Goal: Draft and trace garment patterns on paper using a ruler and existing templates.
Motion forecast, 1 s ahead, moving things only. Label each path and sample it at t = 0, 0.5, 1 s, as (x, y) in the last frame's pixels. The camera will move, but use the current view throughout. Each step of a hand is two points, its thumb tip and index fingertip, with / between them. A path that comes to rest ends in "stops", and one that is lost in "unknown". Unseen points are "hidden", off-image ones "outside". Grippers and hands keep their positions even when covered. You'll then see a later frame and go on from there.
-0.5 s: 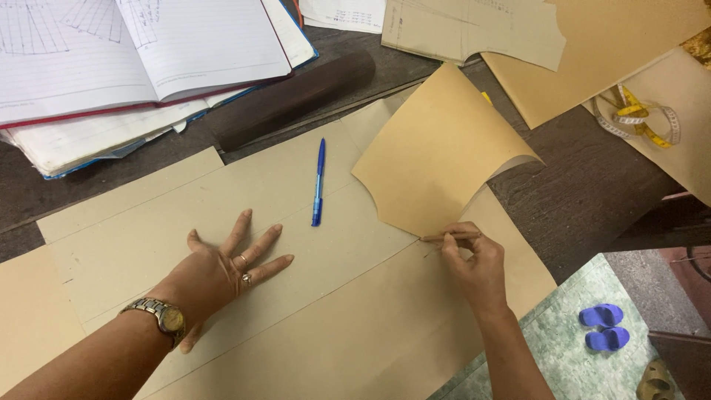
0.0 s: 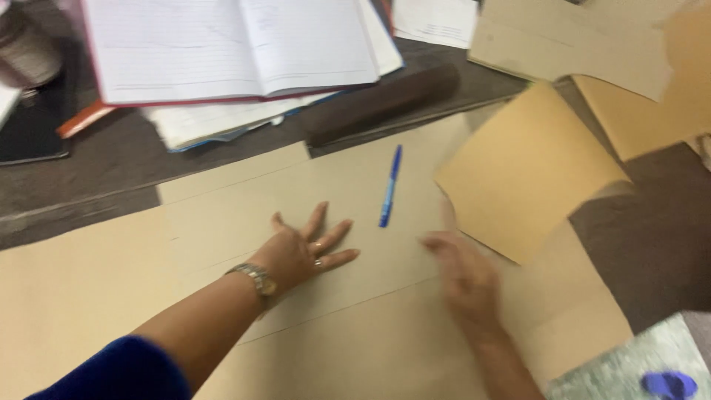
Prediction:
brown wooden pencil: (450, 222) (337, 211) (328, 204)
left hand: (266, 283)/(353, 255) (277, 266)/(343, 253) (283, 290)/(267, 255)
right hand: (451, 248)/(435, 237) (337, 230)/(320, 217) (335, 235)/(317, 222)

